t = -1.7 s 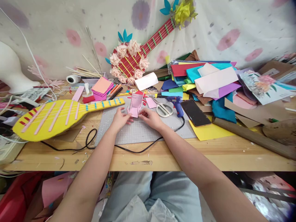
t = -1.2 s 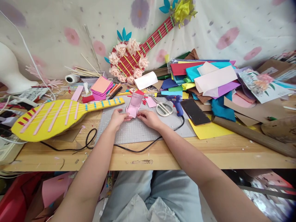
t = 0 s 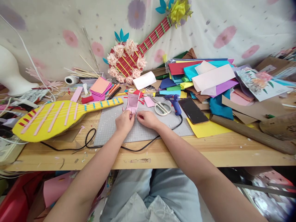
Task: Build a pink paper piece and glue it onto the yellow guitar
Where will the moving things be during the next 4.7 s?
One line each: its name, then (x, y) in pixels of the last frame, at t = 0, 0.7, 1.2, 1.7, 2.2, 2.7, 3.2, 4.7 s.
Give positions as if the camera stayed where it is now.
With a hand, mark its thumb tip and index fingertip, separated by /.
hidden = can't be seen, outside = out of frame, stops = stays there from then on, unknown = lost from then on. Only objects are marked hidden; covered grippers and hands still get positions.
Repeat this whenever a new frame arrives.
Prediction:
small pink paper chair: (132, 104) (132, 103) (123, 102) stops
white-handled scissors: (160, 107) (160, 107) (160, 107) (160, 107) (157, 105) (155, 99) (142, 117) (154, 108)
left hand: (133, 114)/(132, 116) (133, 114)/(131, 115) (124, 111)/(123, 113) (136, 109)/(139, 112) (139, 114)/(140, 116) (135, 112)/(137, 112) (136, 112)/(135, 115) (133, 109)/(129, 109)
right hand: (138, 117)/(138, 120) (143, 119)/(144, 122) (147, 117)/(147, 120) (135, 115)/(135, 118) (161, 109)/(161, 105) (154, 106)/(156, 102) (138, 124)/(142, 111) (154, 107)/(156, 103)

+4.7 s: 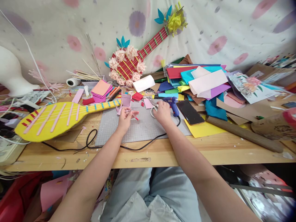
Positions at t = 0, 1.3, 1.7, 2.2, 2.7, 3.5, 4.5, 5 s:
small pink paper chair: (125, 103) (129, 104) (131, 104) (131, 105) (134, 106) (136, 103) (135, 106) (136, 106)
left hand: (134, 110)/(130, 110) (130, 113)/(126, 111) (130, 113)/(127, 111) (130, 114)/(127, 112) (134, 114)/(132, 113) (133, 113)/(132, 110) (129, 117)/(127, 109) (133, 118)/(129, 110)
right hand: (154, 109)/(155, 105) (142, 118)/(139, 117) (142, 119)/(139, 118) (142, 119)/(138, 119) (139, 117)/(139, 119) (138, 115)/(137, 116) (145, 118)/(145, 119) (141, 117)/(140, 116)

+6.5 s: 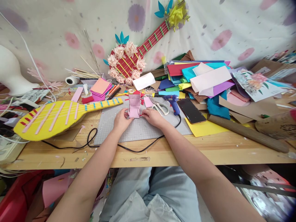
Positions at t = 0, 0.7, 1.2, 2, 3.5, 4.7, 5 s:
blue hot glue gun: (173, 101) (173, 101) (172, 99) (153, 109) (152, 110) (152, 110) (167, 98)
left hand: (133, 118)/(128, 110) (132, 115)/(129, 109) (135, 119)/(134, 112) (138, 118)/(134, 108) stops
right hand: (142, 115)/(141, 115) (161, 107)/(166, 110) (169, 102)/(171, 104) (149, 114)/(152, 114) (148, 115)/(151, 115) (149, 115)/(153, 116) (164, 103)/(163, 108)

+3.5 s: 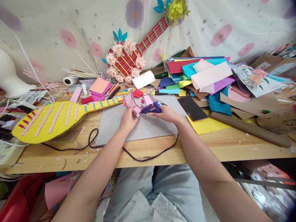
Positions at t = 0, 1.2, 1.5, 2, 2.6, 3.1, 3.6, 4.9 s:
blue hot glue gun: (153, 109) (154, 109) (169, 96) (174, 99) stops
left hand: (138, 118)/(136, 107) (138, 118)/(136, 107) (136, 117)/(135, 107) (131, 117)/(132, 106) (131, 117)/(132, 107) (130, 115)/(129, 106) (129, 114)/(128, 106) (131, 117)/(129, 106)
right hand: (149, 114)/(153, 113) (150, 114)/(155, 115) (166, 101)/(164, 106) (168, 102)/(175, 100) (144, 112)/(142, 111) (143, 112)/(141, 112) (143, 111)/(139, 111) (140, 118)/(139, 115)

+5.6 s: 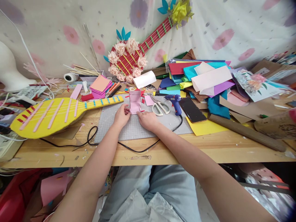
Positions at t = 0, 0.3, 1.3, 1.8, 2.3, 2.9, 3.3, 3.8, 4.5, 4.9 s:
left hand: (130, 113)/(129, 106) (130, 113)/(130, 106) (130, 113)/(131, 105) (126, 114)/(128, 105) (126, 114)/(130, 109) (130, 117)/(133, 107) (131, 118)/(135, 106) (130, 117)/(132, 104) (124, 109)/(122, 105) (127, 112)/(124, 108)

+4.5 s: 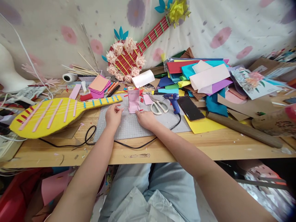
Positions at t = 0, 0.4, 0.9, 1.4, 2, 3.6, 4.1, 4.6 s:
left hand: (123, 108)/(121, 105) (126, 111)/(122, 108) (123, 111)/(122, 107) (124, 111)/(121, 106) (121, 108)/(120, 105) (107, 105)/(112, 109) (116, 104)/(116, 108) (121, 108)/(119, 104)
right hand: (138, 115)/(137, 113) (138, 116)/(136, 112) (139, 116)/(136, 112) (139, 116)/(136, 110) (154, 101)/(154, 106) (152, 105)/(152, 103) (152, 107)/(151, 109) (148, 105)/(146, 106)

